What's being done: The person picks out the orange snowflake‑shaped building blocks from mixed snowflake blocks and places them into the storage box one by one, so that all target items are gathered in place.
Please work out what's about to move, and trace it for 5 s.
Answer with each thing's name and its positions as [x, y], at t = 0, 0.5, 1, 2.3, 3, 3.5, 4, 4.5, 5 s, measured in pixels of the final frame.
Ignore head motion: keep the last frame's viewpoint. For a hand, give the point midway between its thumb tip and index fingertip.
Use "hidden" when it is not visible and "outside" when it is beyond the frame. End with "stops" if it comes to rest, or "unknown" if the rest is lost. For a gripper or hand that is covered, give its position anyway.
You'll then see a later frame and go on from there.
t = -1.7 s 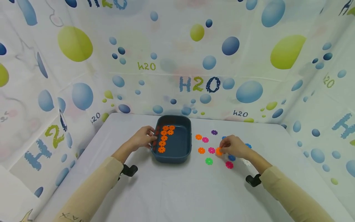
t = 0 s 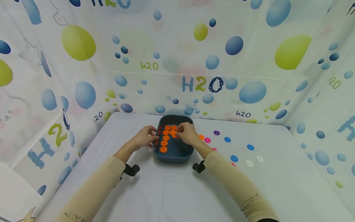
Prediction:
right hand: [171, 133] [171, 133] [171, 138] [173, 132] [197, 139] [202, 146] stops

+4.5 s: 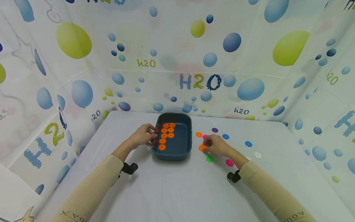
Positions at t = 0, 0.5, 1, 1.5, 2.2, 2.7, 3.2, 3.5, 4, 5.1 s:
orange snowflake block: [202, 148] [203, 148] [198, 140] [182, 139] [169, 139] stops
right hand: [199, 148] [200, 146] [195, 139] [180, 137] [166, 137] [168, 139] [167, 141] [166, 140] [168, 137] [199, 132]

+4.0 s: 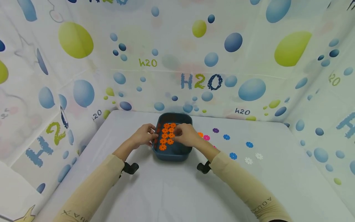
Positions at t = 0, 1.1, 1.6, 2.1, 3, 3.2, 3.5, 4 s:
orange snowflake block: [200, 134] [200, 134] [200, 135] [200, 135] [202, 132] [199, 134] [189, 136] [172, 147]
right hand: [169, 137] [200, 132] [197, 134] [196, 135] [199, 131] [196, 133] [185, 135] [168, 145]

